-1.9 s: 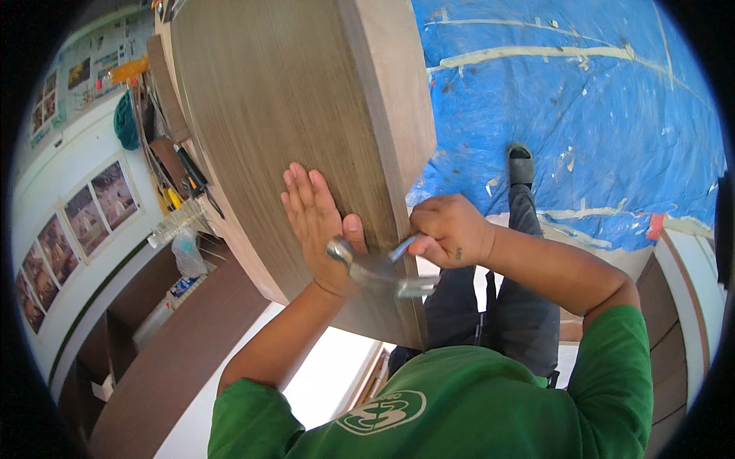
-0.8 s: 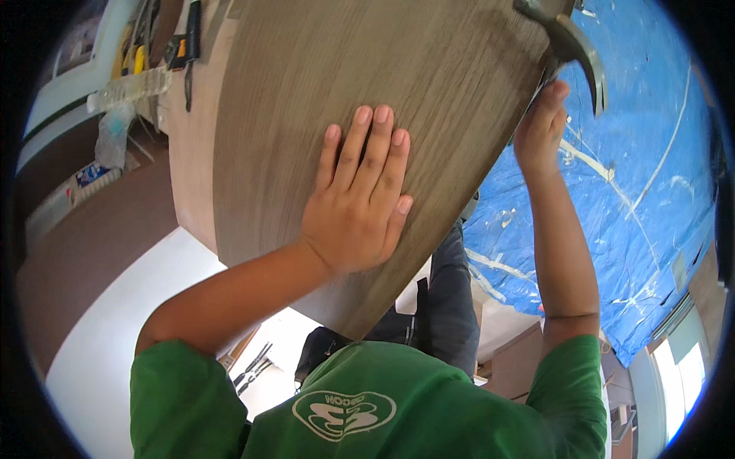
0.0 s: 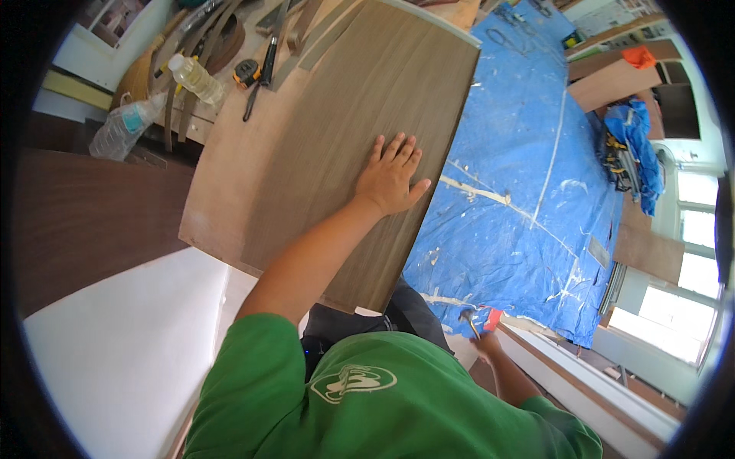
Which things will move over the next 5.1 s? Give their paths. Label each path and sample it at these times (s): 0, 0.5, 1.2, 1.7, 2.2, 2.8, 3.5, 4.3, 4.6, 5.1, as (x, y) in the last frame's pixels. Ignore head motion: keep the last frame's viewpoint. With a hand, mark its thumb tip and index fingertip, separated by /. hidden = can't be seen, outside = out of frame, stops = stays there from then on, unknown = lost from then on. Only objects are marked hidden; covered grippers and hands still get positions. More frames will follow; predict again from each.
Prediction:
claw hammer with teal grip: (474, 329) (455, 367) (481, 336) (490, 323) hidden hidden hidden (554, 96) (529, 35) outside
left hand: (426, 183)/(417, 148) (402, 265)/(407, 222) (375, 302)/(371, 264) (365, 287)/(363, 254) (367, 290)/(363, 256) (423, 165)/(420, 133) (450, 100)/(445, 98) (470, 28)/(461, 29) (436, 11)/outside (438, 6)/outside
right hand: (470, 340)/(476, 343) (446, 376)/(448, 382) (474, 342)/(476, 348) (483, 328)/(484, 335) (471, 344)/(472, 351) (503, 303)/(503, 308) (531, 246)/(533, 248) (556, 113)/(558, 113) (541, 54)/(541, 55) outside

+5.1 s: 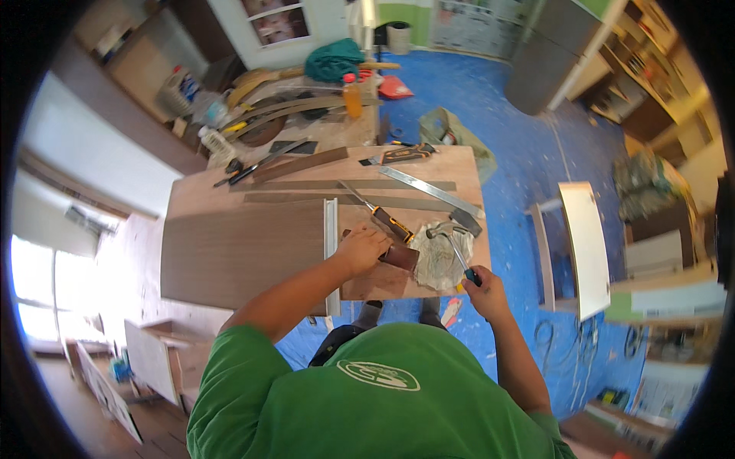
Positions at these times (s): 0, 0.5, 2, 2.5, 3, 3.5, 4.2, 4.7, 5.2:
claw hammer with teal grip: (459, 255) (396, 189) (395, 196) stops
reddish-brown wooden hand plane: (382, 251) (332, 370) (349, 447) outside (291, 443) (221, 407) (180, 366) (156, 315) (146, 267)
left hand: (376, 261)/(386, 243) (349, 379)/(328, 374) (349, 440)/(352, 445) (344, 453)/outside (298, 438)/(305, 447) (224, 402)/(228, 408) (185, 369)/(185, 371) (160, 317)/(158, 317) (148, 267)/(148, 265)
right hand: (463, 282)/(468, 278) (406, 204)/(406, 197) (277, 458)/(277, 446) (253, 309)/(258, 302) (250, 311)/(245, 303) (250, 299)/(246, 296) (251, 315)/(253, 303) (237, 364)/(239, 364) (205, 355)/(206, 356)

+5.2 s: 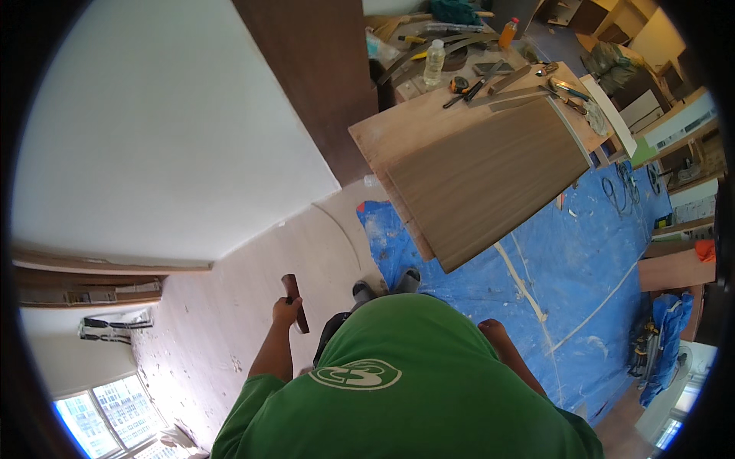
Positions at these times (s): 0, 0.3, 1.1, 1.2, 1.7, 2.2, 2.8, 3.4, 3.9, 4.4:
reddish-brown wooden hand plane: (295, 303) (297, 300) (301, 238) (306, 223) (407, 161) (448, 230) (467, 274) (420, 291) hidden hidden
left hand: (300, 300)/(288, 303) (304, 299)/(291, 300) (310, 242)/(297, 234) (316, 228)/(306, 216) (393, 172)/(406, 152) (428, 237)/(452, 220) (468, 284)/(473, 270) (409, 307)/(428, 305) (415, 185)/(416, 157) unknown
right hand: (479, 324)/(478, 326) (485, 312)/(485, 317) (475, 337)/(471, 341) (471, 334)/(469, 336) (422, 337)/(421, 342) (434, 292)/(440, 292) (423, 336)/(428, 335) (395, 312)/(418, 321) (362, 375)/(361, 383) (367, 376)/(362, 384)

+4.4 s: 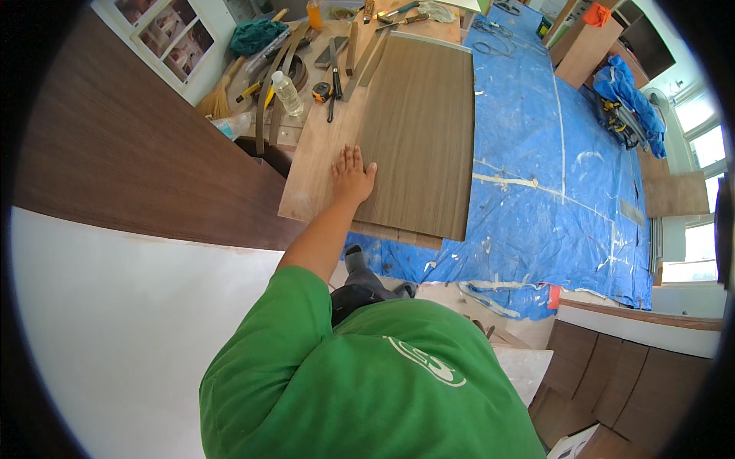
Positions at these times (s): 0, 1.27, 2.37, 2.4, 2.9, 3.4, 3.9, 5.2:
right hand: (476, 356)/(479, 364) (471, 359)/(479, 374) (458, 377)/(463, 400) (458, 375)/(463, 398) (456, 373)/(462, 382) (458, 356)/(462, 365) (459, 350)/(460, 357) (462, 363)/(461, 367)

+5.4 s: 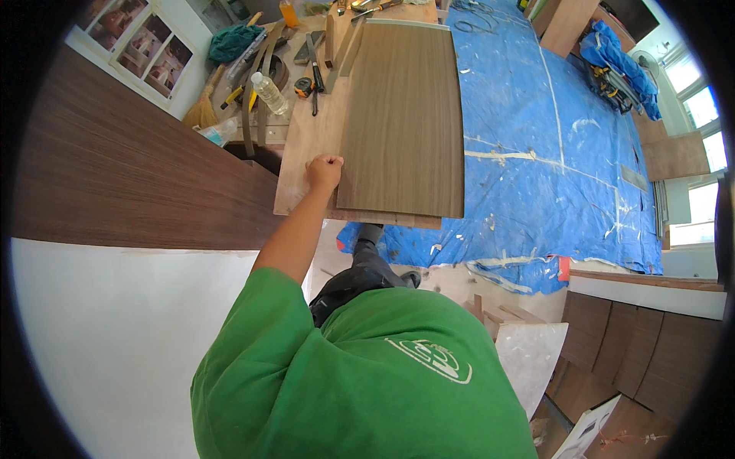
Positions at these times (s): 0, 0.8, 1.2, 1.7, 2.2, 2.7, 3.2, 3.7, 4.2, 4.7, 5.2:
reddish-brown wooden hand plane: hidden (492, 321) (545, 284) (556, 273) (537, 259) (490, 109) (458, 32) (455, 23) (459, 34) (460, 46) (466, 86)
left hand: (340, 160)/(337, 162) (329, 243)/(321, 242) (365, 244)/(376, 219) (450, 249)/(461, 236) (434, 213)/(446, 192) (417, 54)/(428, 61) (422, 50)/(438, 58) (422, 51)/(439, 60) (416, 50)/(435, 59) stops
right hand: (477, 344)/(476, 348) (506, 326)/(489, 318) (559, 297)/(526, 286) (557, 300)/(536, 275) (526, 266)/(521, 263) (483, 111)/(492, 128) (450, 32)/(470, 42) (448, 28)/(466, 35) (448, 31)/(461, 39) (451, 46)/(469, 52) (457, 92)/(477, 102)

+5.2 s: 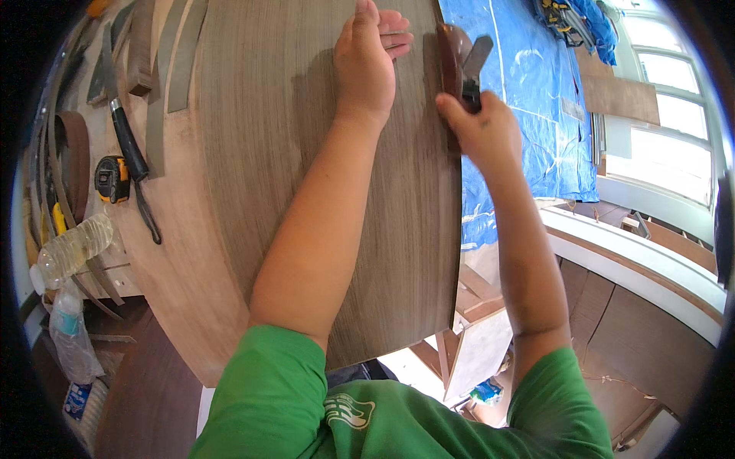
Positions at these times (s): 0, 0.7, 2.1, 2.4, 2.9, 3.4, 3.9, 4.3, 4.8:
reddish-brown wooden hand plane: (458, 83) outside outside (489, 70) outside outside outside (454, 26) outside
right hand: (442, 100)/(474, 115) outside outside/(461, 10) (471, 64)/(488, 77) outside outside outside (438, 32)/(468, 42) outside/(461, 3)

